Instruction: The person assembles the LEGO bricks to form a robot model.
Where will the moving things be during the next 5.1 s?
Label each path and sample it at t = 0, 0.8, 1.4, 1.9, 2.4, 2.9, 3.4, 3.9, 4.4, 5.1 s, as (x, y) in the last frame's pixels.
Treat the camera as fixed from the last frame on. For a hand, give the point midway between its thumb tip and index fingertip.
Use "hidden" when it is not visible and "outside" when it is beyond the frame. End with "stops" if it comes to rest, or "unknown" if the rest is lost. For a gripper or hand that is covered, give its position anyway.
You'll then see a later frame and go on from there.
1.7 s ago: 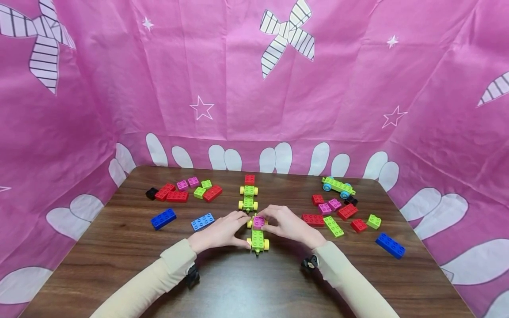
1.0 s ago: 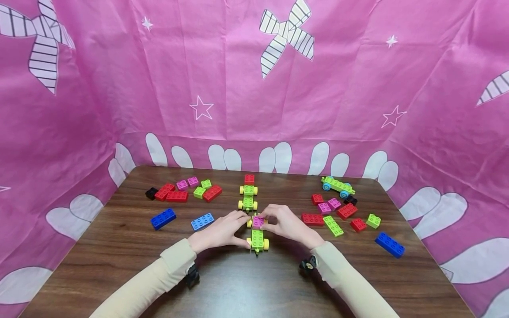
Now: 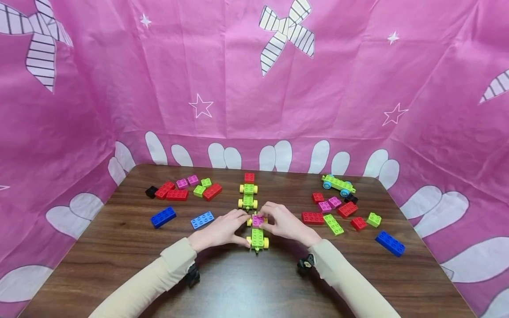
right hand: (263, 225) (263, 225) (266, 225) (279, 224) (300, 219) (323, 218) (336, 226) (340, 232) stops

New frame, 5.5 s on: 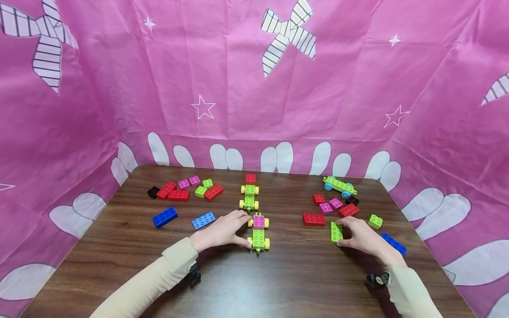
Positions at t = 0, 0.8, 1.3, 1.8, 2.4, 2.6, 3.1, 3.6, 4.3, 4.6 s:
long lime green brick: (336, 232) (328, 224) (313, 220) (298, 217) (281, 217) (277, 217) (268, 220) (264, 222) (260, 220) (259, 220)
right hand: (344, 235) (334, 227) (320, 224) (304, 220) (287, 220) (282, 221) (273, 224) (269, 225) (265, 224) (264, 224)

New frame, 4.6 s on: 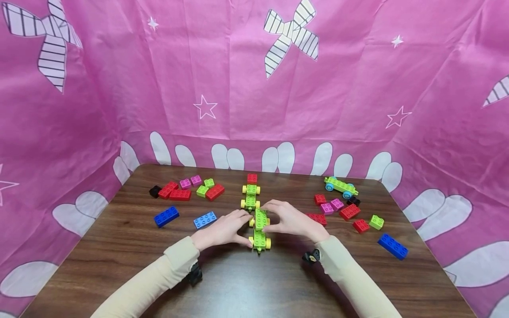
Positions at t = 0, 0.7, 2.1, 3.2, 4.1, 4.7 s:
right hand: (265, 224) (264, 224) (266, 223) (266, 223) (284, 206) (317, 193)

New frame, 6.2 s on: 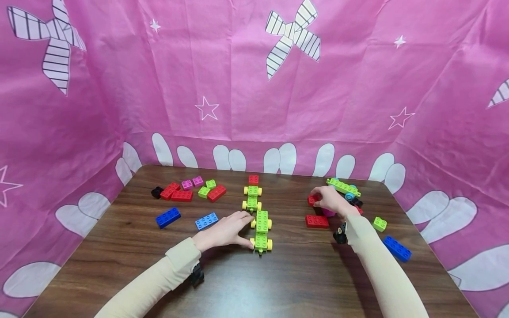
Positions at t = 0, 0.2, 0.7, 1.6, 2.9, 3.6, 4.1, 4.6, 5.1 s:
red square brick: (314, 201) (314, 201) (307, 201) (293, 204) (273, 207) (265, 210) stops
right hand: (319, 202) (319, 202) (313, 202) (299, 206) (277, 210) (270, 212) stops

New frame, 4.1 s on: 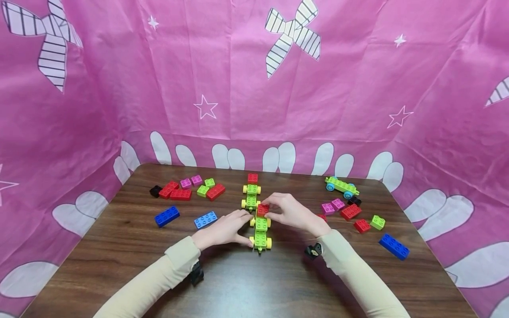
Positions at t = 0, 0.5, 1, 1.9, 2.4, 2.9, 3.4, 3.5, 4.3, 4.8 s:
left hand: (258, 233) (258, 233) (259, 233) (264, 225) stops

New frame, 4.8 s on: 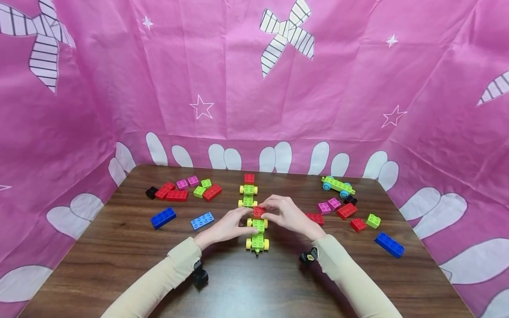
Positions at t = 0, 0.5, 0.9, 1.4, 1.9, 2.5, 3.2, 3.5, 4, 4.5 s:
lime green wheeled base with yellow wheels: (258, 238) (258, 238) (258, 238) (258, 238) (258, 238) (258, 239) (260, 239) (263, 238) (268, 236) (272, 234)
long lime green brick: (258, 223) (258, 223) (258, 223) (258, 223) (258, 223) (258, 224) (261, 225) (263, 224) (268, 222) (273, 219)
red square brick: (258, 212) (259, 212) (259, 212) (259, 212) (259, 213) (259, 213) (261, 213) (264, 212) (269, 210) (273, 208)
left hand: (262, 223) (262, 224) (262, 223) (262, 223) (261, 225) (256, 234) (257, 237) (260, 236) (265, 234) (269, 231)
right hand: (264, 215) (267, 215) (267, 215) (267, 216) (267, 216) (268, 216) (270, 216) (272, 216) (277, 214) (282, 211)

